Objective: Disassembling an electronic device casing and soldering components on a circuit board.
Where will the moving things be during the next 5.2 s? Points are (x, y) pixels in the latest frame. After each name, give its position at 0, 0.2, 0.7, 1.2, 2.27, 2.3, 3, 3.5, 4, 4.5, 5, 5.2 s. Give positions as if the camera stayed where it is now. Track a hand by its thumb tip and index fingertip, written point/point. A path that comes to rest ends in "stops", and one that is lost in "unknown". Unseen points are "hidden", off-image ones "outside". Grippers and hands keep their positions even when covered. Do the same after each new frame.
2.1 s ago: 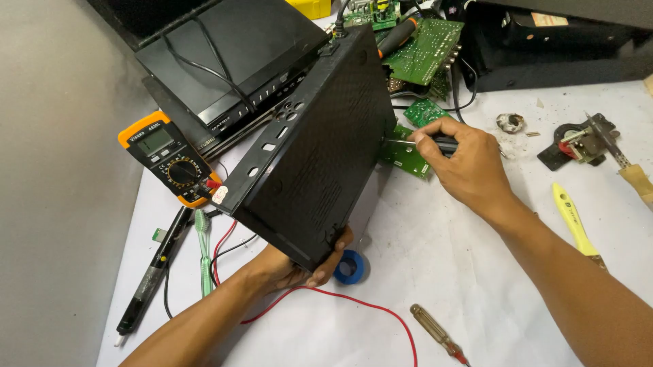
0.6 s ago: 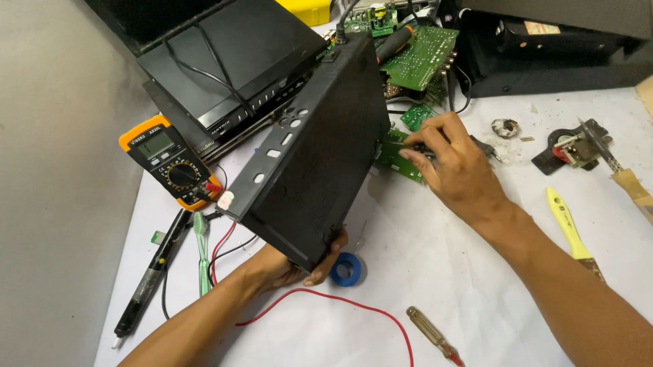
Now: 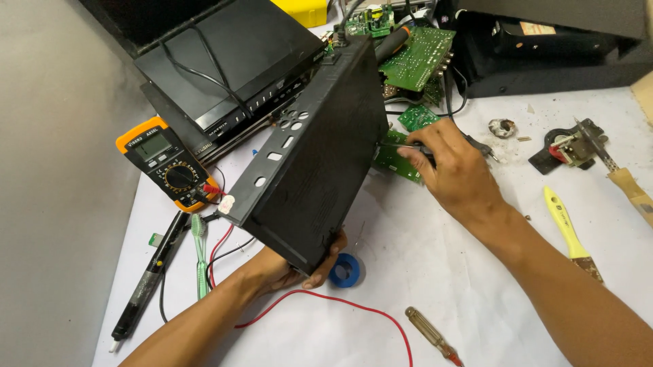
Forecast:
black plastic device casing: (316, 158) (312, 155) (309, 152) (310, 155) (307, 153) (307, 153) (305, 149) (291, 140) (291, 135) (291, 137) (315, 140) (340, 138)
stubby black-handled screwdriver: (418, 149) (422, 150) (416, 148) (421, 150) (415, 150) (415, 150) (419, 175) (402, 202) (365, 241) (402, 224) (503, 210) (467, 269)
left hand: (331, 248)/(346, 249) (320, 246)/(338, 238) (331, 238)/(340, 240) (329, 249)/(345, 249) (320, 249)/(341, 244) (319, 250)/(340, 245) (319, 236)/(334, 240) (310, 222)/(325, 234) (308, 218)/(318, 223) (311, 227)/(321, 222) (310, 219)/(316, 232) (302, 192)/(305, 165)
right hand: (400, 153)/(411, 140) (395, 153)/(411, 131) (402, 150)/(406, 138) (403, 150)/(414, 143) (398, 153)/(406, 143) (398, 152)/(406, 146) (394, 170)/(406, 171) (394, 189)/(395, 188) (350, 228)/(352, 227) (393, 217)/(395, 215) (501, 208)/(492, 205) (448, 283)/(470, 270)

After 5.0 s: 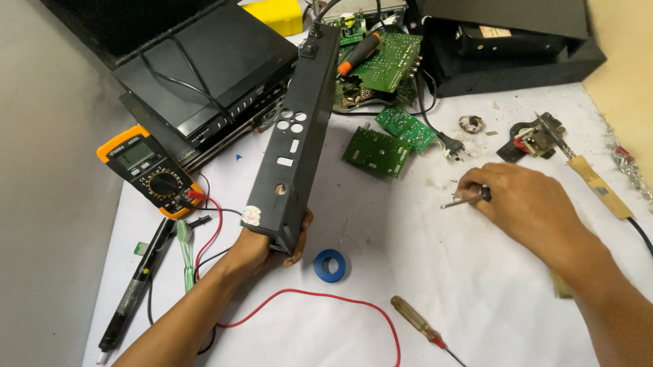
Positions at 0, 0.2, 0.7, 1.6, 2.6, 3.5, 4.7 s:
black plastic device casing: (296, 141) (320, 138) (353, 171) (377, 159) (374, 156) (376, 159) (323, 39)
black front panel with green circuit board: hidden (293, 165) (288, 168) (306, 141) (304, 144) (298, 141) (252, 127)
stubby black-handled screwdriver: (473, 198) (445, 254) (447, 263) stops
left hand: (295, 217)/(301, 230) (285, 191)/(288, 166) (286, 199)/(277, 162) (291, 213)/(277, 160) (299, 243)/(296, 174) (284, 197)/(301, 180) (243, 197)/(271, 192)
right hand: (473, 197)/(465, 195) (430, 271)/(449, 257) (410, 201)/(416, 156) (422, 174)/(415, 140) (413, 181)/(414, 138) (420, 180)/(417, 141) (348, 39)/(346, 29)

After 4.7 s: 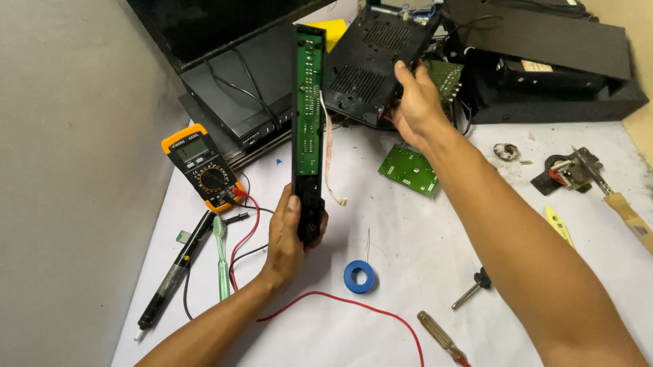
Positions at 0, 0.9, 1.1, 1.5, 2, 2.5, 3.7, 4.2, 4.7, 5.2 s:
black plastic device casing: (375, 61) (390, 100) stops
black front panel with green circuit board: (309, 135) (402, 215) (406, 225) (406, 229) (410, 236) (410, 240) (405, 227) (403, 225) (385, 236) (358, 206)
left hand: (295, 197)/(317, 196) (343, 227)/(344, 255) (345, 229)/(339, 257) (343, 229)/(339, 259) (342, 229)/(359, 254) (340, 231)/(362, 251) (339, 225)/(364, 240) (339, 225)/(362, 237) (337, 240)/(369, 231) (339, 217)/(358, 193)
right hand: (400, 63)/(397, 54) (497, 175)/(468, 158) (507, 200)/(480, 179) (508, 215)/(484, 195) (517, 232)/(498, 208) (531, 256)/(504, 214) (507, 220)/(486, 197) (495, 212)/(475, 193) (461, 218)/(452, 196) (485, 279)/(473, 255)

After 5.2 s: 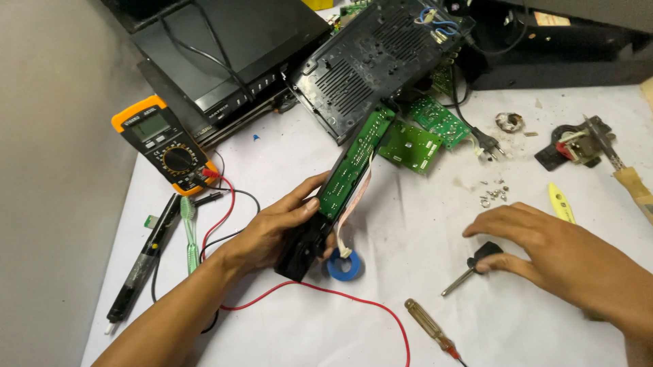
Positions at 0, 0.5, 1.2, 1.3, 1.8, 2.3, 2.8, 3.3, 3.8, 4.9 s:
black front panel with green circuit board: (339, 192) (331, 196) (367, 256) (368, 256) (368, 258) (371, 255) (370, 255) (371, 254) (393, 251) (333, 191)
stubby black-handled screwdriver: (475, 265) (472, 256) (464, 201) (463, 201) (459, 202) (460, 206) (459, 201) (476, 187) (481, 188) (424, 146)
left hand: (317, 205)/(341, 176) (330, 245)/(343, 187) (353, 306)/(373, 203) (354, 306)/(375, 204) (354, 309)/(377, 205) (372, 294)/(385, 198) (381, 267)/(381, 197) (384, 265)/(392, 190) (410, 231)/(410, 187) (345, 186)/(349, 140)
right hand: (479, 267)/(467, 240) (476, 265)/(473, 257) (461, 211)/(462, 194) (458, 211)/(461, 196) (454, 211)/(455, 196) (448, 217)/(457, 200) (430, 228)/(456, 176) (459, 193)/(470, 174) (455, 196)/(476, 178) (406, 150)/(408, 141)

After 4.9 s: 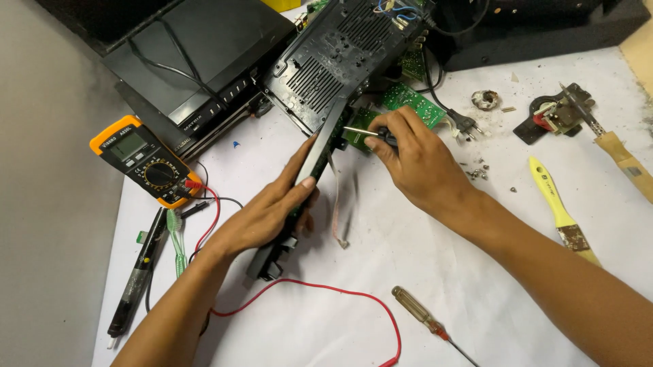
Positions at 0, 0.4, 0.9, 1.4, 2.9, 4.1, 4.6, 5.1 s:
black front panel with green circuit board: (304, 189) (358, 220) (367, 227) (361, 228) stops
stubby black-handled screwdriver: (380, 135) (439, 156) (445, 171) (443, 172) (425, 185) (429, 198) stops
left hand: (312, 182)/(316, 136) (363, 213)/(366, 164) (373, 216)/(378, 172) (369, 214)/(377, 173) (369, 216)/(384, 178) (369, 214)/(390, 182) stops
right hand: (369, 140)/(373, 131) (432, 160)/(433, 144) (436, 184)/(447, 156) (435, 177)/(442, 164) (405, 168)/(409, 166) (415, 174)/(411, 170) stops

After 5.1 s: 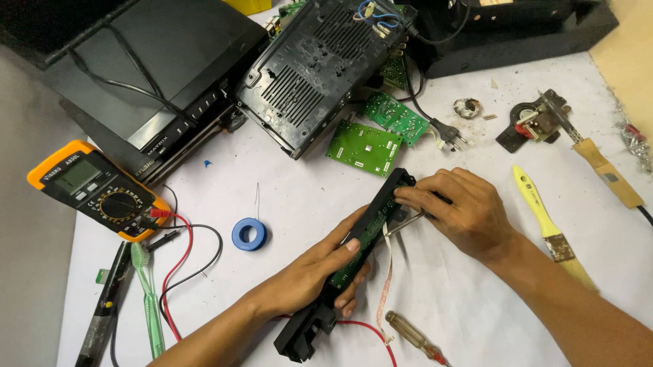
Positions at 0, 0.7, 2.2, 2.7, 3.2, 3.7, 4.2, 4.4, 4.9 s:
black front panel with green circuit board: (349, 260) (345, 247) (341, 244) (335, 236) (335, 236) (334, 239) (330, 239) stops
stubby black-handled screwdriver: (418, 216) (489, 179) (403, 254) (391, 268) (391, 267) stops
left hand: (359, 246)/(379, 203) (342, 230)/(363, 236) (335, 221)/(354, 240) (326, 216)/(350, 219) (328, 222)/(352, 223) (327, 227)/(345, 225) (324, 225)/(344, 223) (323, 223)/(343, 222) (322, 222)/(340, 227)
right hand: (405, 193)/(398, 189) (484, 183)/(482, 175) (396, 269)/(398, 243) (383, 276)/(390, 255) (381, 271)/(391, 257) (378, 259)/(398, 262) (367, 280)/(378, 261) stops

